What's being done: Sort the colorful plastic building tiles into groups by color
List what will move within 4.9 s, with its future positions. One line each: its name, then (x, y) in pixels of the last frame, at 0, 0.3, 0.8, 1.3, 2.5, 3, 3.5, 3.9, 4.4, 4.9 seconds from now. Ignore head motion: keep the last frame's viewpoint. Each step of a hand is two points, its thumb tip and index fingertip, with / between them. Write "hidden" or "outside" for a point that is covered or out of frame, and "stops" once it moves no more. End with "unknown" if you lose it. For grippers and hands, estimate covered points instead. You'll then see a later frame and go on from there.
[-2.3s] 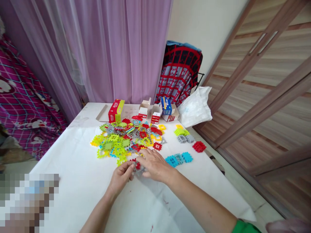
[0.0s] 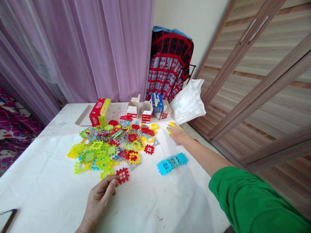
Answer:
solid lime green square tile: hidden hidden hidden hidden (111, 147) (140, 149) (142, 151) (142, 155) (147, 149) (168, 134)
left hand: (117, 181)/(119, 179) (117, 181)/(119, 179) (111, 179)/(113, 177) (110, 178)/(113, 175) (111, 147)/(109, 149) (139, 153)/(131, 155) (143, 156)/(136, 157) (145, 159)/(138, 164) (132, 169)/(132, 166) (126, 181)/(130, 174)
right hand: (177, 143)/(170, 139) (179, 136)/(176, 129) (163, 152)/(159, 151) (160, 135)/(155, 132) (175, 134)/(171, 131) (148, 155)/(141, 140) (150, 155)/(142, 142) (146, 163)/(141, 151) (152, 155)/(146, 143) (170, 139)/(167, 131)

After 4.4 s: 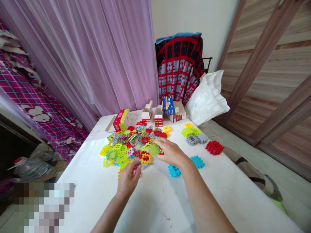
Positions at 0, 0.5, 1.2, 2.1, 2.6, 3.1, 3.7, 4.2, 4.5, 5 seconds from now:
solid lime green square tile: (154, 150) (179, 135) (178, 135) (174, 138) stops
left hand: (141, 166)/(142, 164) (139, 177)/(142, 172) (139, 176)/(142, 172) (139, 176)/(143, 173) (129, 163)/(131, 159) (109, 153)/(108, 151) (111, 152)/(110, 150) stops
right hand: (159, 155)/(153, 144) (181, 140)/(178, 132) (181, 140)/(177, 133) (171, 139)/(169, 134) (168, 128)/(167, 124) (157, 133)/(157, 132) (154, 139)/(154, 133) (158, 132)/(159, 130) (156, 136)/(157, 132) (160, 132)/(162, 129)

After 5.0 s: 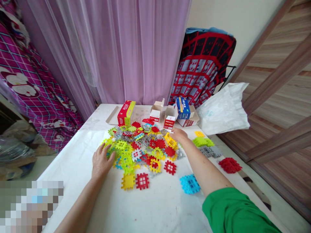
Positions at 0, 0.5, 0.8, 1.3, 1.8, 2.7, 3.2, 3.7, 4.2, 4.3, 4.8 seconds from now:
solid lime green square tile: (184, 144) (184, 144) (184, 144) (184, 144) (184, 144) (184, 144) (184, 144) (183, 143) (189, 144) (189, 143) (192, 144)
right hand: (170, 135)/(171, 132) (167, 141)/(166, 133) (165, 142)/(168, 134) (169, 136)/(173, 128) (173, 136)/(175, 126) (176, 132)/(180, 131) (173, 135)/(177, 132) (185, 146)/(179, 141) (189, 147)/(188, 145) (189, 147)/(188, 145) (169, 155)/(166, 151)

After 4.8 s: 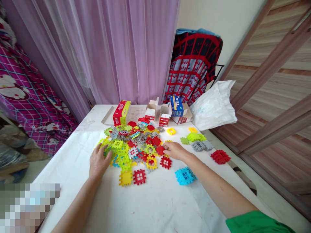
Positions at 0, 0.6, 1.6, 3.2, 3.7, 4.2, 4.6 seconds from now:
yellow open frame tile: (169, 142) (169, 143) (169, 141) hidden (179, 130) hidden hidden
right hand: (165, 152)/(162, 148) (170, 147)/(167, 142) (170, 146)/(168, 140) unknown

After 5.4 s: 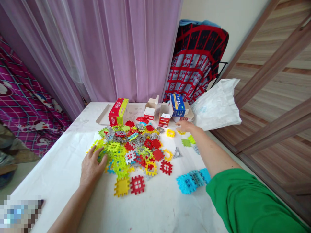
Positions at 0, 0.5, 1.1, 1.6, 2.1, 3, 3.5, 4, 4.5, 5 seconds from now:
yellow arch frame tile: (171, 133) (171, 133) (171, 133) (173, 133) (176, 132) (178, 133) stops
left hand: (105, 153)/(104, 148) (106, 153)/(104, 149) (106, 153)/(104, 148) (106, 153)/(103, 148) (105, 153)/(103, 149) (98, 164)/(95, 158) (114, 185)/(113, 174) (124, 197)/(122, 184) (123, 198)/(124, 185) (121, 199)/(124, 185)
right hand: (176, 131)/(175, 126) (179, 133)/(180, 129) (170, 136)/(167, 129) (177, 136)/(169, 133) (180, 134)/(172, 129) (134, 186)/(128, 185) (137, 186)/(129, 184) (141, 185)/(133, 182) (143, 191)/(136, 189) (151, 190)/(146, 186)

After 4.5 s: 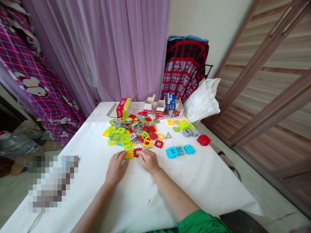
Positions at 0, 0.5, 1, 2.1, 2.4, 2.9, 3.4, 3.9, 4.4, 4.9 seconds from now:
solid yellow square tile: (129, 155) (129, 154) (126, 153) (127, 158) (127, 155) (130, 155) (138, 159) (138, 161) (161, 127) (162, 126)
left hand: (127, 159)/(128, 153) (126, 160)/(128, 153) (121, 156)/(122, 155) (122, 161)/(123, 154) (126, 156)/(122, 154) (131, 154)/(126, 156) (137, 159)/(134, 159) (138, 161)/(136, 161) (133, 157)/(135, 158) (134, 157)/(135, 159)
right hand: (141, 155)/(136, 154) (146, 155)/(143, 153) (145, 156)/(141, 156) (145, 156)/(141, 156) (145, 156)/(141, 155) (139, 157)/(136, 151) (142, 153)/(140, 152) (139, 166)/(137, 159) (161, 132)/(161, 127) (165, 131)/(162, 129)

